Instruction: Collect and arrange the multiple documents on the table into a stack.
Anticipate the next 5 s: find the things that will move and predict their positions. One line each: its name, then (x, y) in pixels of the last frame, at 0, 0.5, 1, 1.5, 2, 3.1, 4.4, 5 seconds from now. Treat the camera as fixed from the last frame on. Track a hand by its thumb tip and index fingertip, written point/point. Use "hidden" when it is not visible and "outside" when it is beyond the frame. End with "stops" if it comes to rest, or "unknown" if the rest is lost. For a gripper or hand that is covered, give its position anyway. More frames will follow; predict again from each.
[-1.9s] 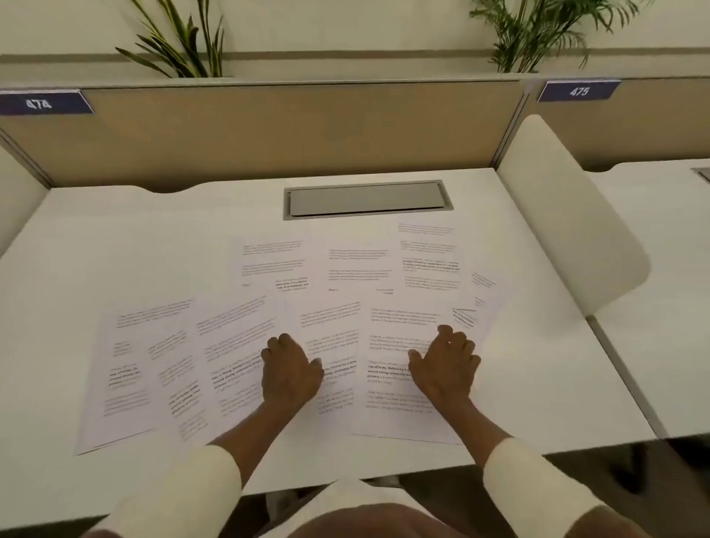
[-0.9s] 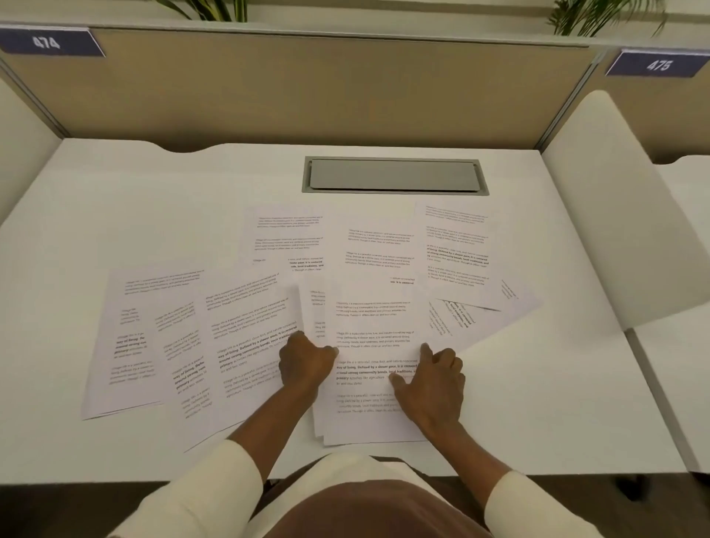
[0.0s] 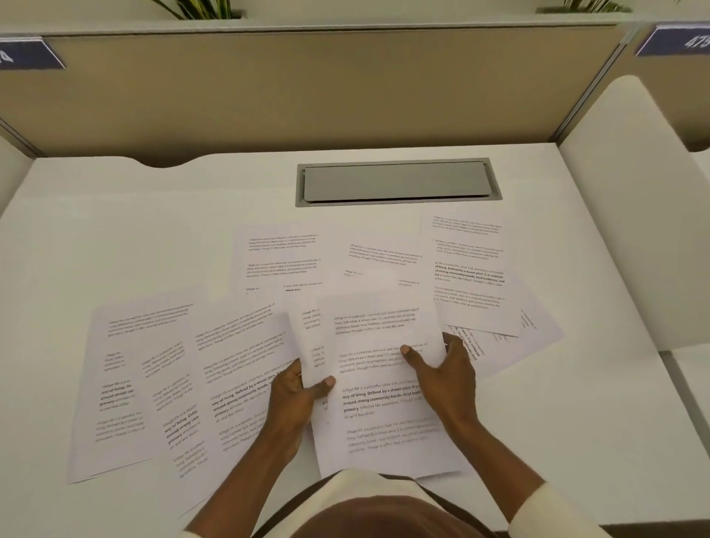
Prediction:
stack of printed sheets: (383, 383) (369, 380) (359, 376) (313, 378) (304, 389) (307, 390) (376, 345) (352, 368)
printed paper sheet: (383, 264) (383, 264) (383, 264) (388, 300) (399, 301) (416, 234) hidden hidden
printed paper sheet: (468, 272) (468, 272) (468, 272) (468, 272) (468, 272) hidden (457, 272) (472, 254)
left hand: (334, 383)/(326, 358) (335, 367)/(316, 349) (320, 361)/(312, 342) (275, 374)/(265, 356) (264, 383)/(255, 366) (263, 378)/(257, 365) (343, 326)/(333, 304) (320, 353)/(313, 332)
right hand: (405, 346)/(436, 337) (382, 361)/(406, 340) (416, 300)/(449, 297) (397, 303)/(435, 287) (404, 298)/(436, 293) (442, 252)/(455, 233) (456, 296)/(513, 294) (498, 282)/(511, 272)

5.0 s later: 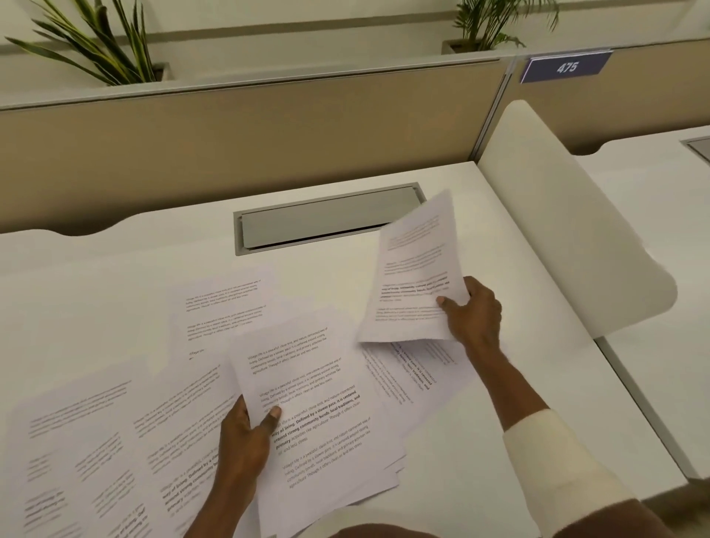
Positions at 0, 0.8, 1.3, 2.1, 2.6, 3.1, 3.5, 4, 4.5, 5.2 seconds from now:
stack of printed sheets: (314, 416) (314, 423) (306, 431) (286, 426) (285, 433) (295, 423) (267, 445) (229, 466) (225, 467) (175, 494)
printed paper sheet: (413, 364) (413, 364) (404, 350) (390, 311) (300, 428) hidden hidden hidden hidden hidden
printed paper sheet: (113, 488) (113, 488) (113, 488) (113, 488) (113, 488) (113, 488) (113, 488) (97, 518) (96, 509) (69, 533)
left hand: (278, 408)/(267, 386) (283, 416)/(270, 395) (267, 421)/(251, 396) (241, 427)/(232, 401) (234, 410)/(242, 406) (251, 429)/(236, 401) (202, 450)/(193, 432) (197, 465)/(153, 488) (183, 468)/(140, 487) (95, 516)/(91, 516)
right hand: (441, 301)/(452, 290) (377, 389)/(398, 386) (440, 360)/(485, 335) (459, 274)/(474, 258) (310, 346)/(316, 336) (310, 351)/(324, 350) (287, 415)/(296, 386) (241, 451)/(268, 404) (240, 448)/(263, 406) (198, 457)/(206, 429)

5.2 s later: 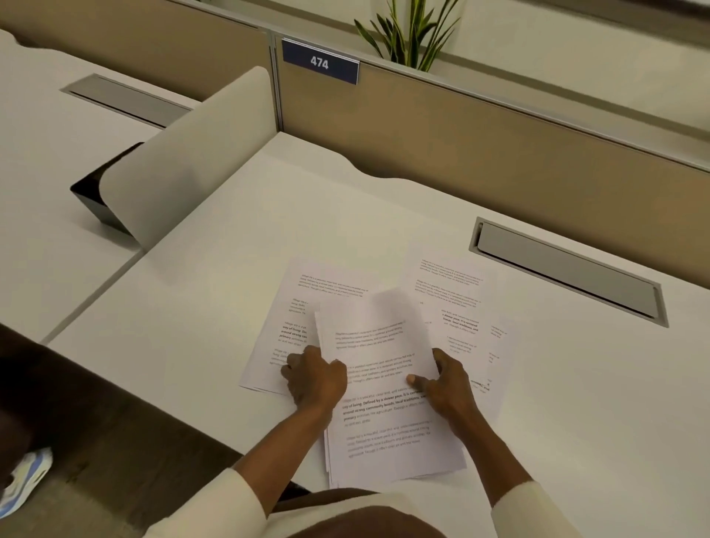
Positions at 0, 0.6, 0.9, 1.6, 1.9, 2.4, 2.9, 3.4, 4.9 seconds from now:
stack of printed sheets: (383, 388) (374, 392) (378, 388) (449, 356) (511, 335) (467, 378) (379, 372) (381, 358) (377, 364)
left hand: (335, 362)/(327, 361) (343, 362)/(316, 353) (342, 352)/(330, 334) (431, 354)/(413, 331) (466, 359)/(450, 328) (426, 330)/(425, 315) (356, 333)/(358, 318) (349, 342)/(368, 332) (357, 304)/(349, 305)
right hand: (407, 375)/(418, 360) (394, 381)/(409, 367) (404, 387)/(414, 377) (445, 389)/(451, 366) (490, 380)/(481, 351) (530, 365)/(497, 352) (461, 351)/(456, 353) (458, 331)/(436, 339) (402, 354)/(417, 361)

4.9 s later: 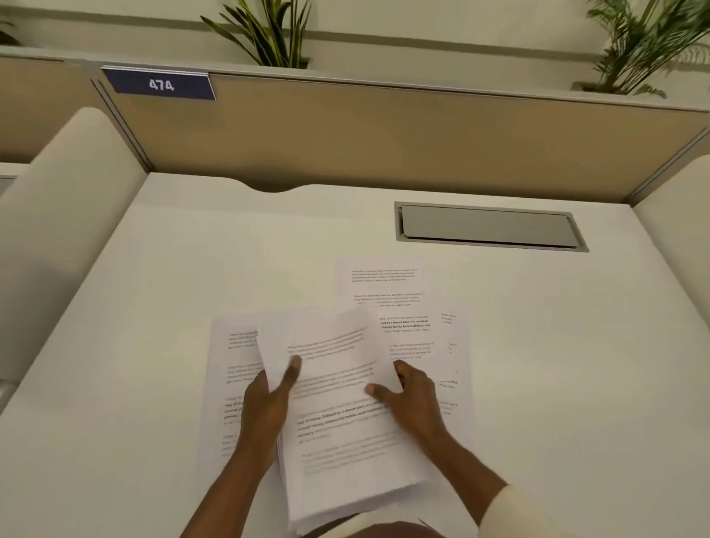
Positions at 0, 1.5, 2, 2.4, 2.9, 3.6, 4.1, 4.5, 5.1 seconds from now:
stack of printed sheets: (342, 410) (402, 329) (396, 330) (403, 328) (387, 347) (354, 402) (396, 397) (396, 367) (284, 382)
printed paper sheet: (447, 377) (447, 377) (447, 377) (447, 377) (470, 344) (446, 365) hidden hidden hidden
left hand: (297, 357)/(291, 356) (385, 293)/(342, 299) (382, 304)/(342, 307) (382, 307)/(371, 305) (357, 316)/(354, 310) (322, 373)/(320, 362) (360, 363)/(364, 352) (355, 347)/(357, 337) (246, 349)/(204, 326)
right hand: (365, 386)/(381, 386) (409, 319)/(449, 304) (408, 323)/(445, 306) (410, 318)/(448, 302) (448, 317)/(475, 320) (436, 334)/(466, 324) (452, 345)/(445, 325) (459, 343)/(440, 338) (321, 364)/(327, 337)

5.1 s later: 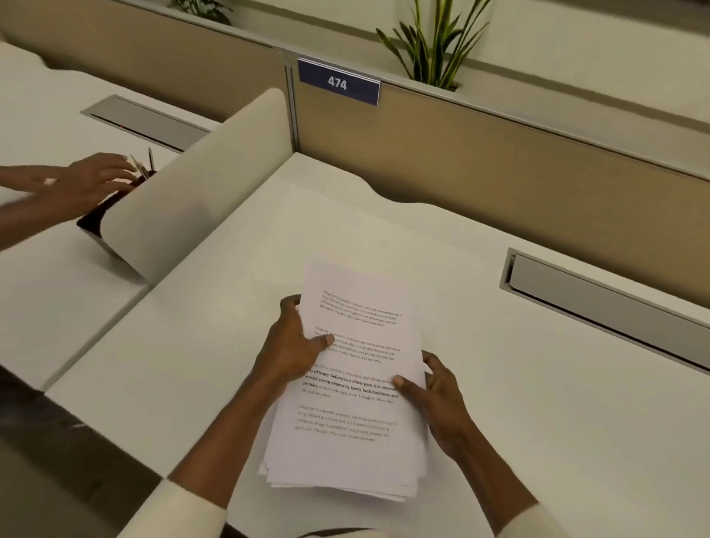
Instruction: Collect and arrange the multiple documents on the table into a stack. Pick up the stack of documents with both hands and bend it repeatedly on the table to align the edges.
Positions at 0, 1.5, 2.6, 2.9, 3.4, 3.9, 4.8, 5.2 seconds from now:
stack of printed sheets: (353, 379) (373, 441) (658, 469) (656, 440) (657, 433) outside (668, 442) (658, 437)
left hand: (332, 335)/(304, 300) (346, 421)/(355, 397) (586, 435)/(597, 419) (583, 421)/(586, 403) (595, 410)/(589, 381) (692, 374)/(642, 377) (629, 402)/(604, 381) (618, 414)/(582, 370)
right hand: (392, 379)/(403, 355) (417, 424)/(432, 413) outside (699, 472)/outside (672, 460)/outside outside outside (679, 455)/outside

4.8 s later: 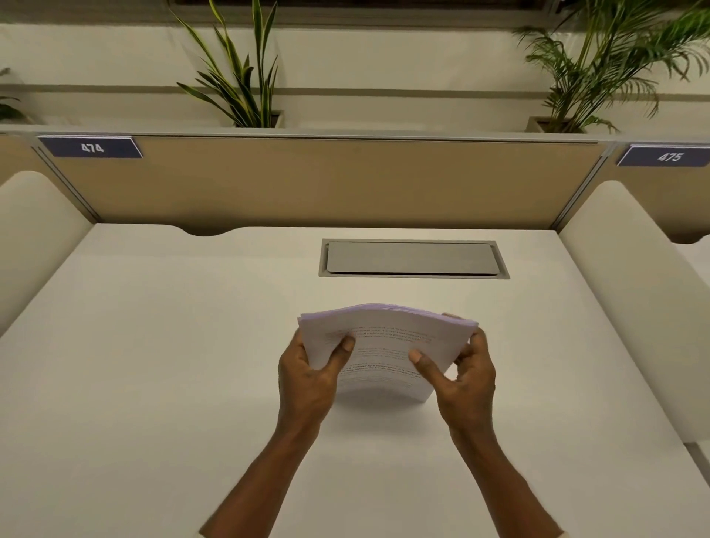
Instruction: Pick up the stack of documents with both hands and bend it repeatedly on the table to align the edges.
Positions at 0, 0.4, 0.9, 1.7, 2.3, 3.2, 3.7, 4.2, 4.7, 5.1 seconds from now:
stack of printed sheets: (385, 349) (389, 349) (386, 331) (386, 333) (385, 340) (347, 367) (384, 370) (385, 350) (371, 348) (374, 349)
left hand: (348, 332)/(335, 324) (353, 345)/(326, 322) (342, 325)/(327, 305) (330, 336)/(327, 334) (331, 346)/(329, 345) (305, 383)/(304, 368) (292, 373)/(288, 364) (319, 355)/(319, 340) (320, 365)/(311, 349) (320, 366)/(312, 351)
right hand: (413, 347)/(445, 323) (415, 354)/(435, 334) (419, 325)/(436, 309) (412, 343)/(423, 325) (409, 353)/(417, 342) (396, 405)/(395, 395) (433, 383)/(435, 364) (437, 361)/(445, 353) (413, 365)/(424, 351) (412, 369)/(425, 350)

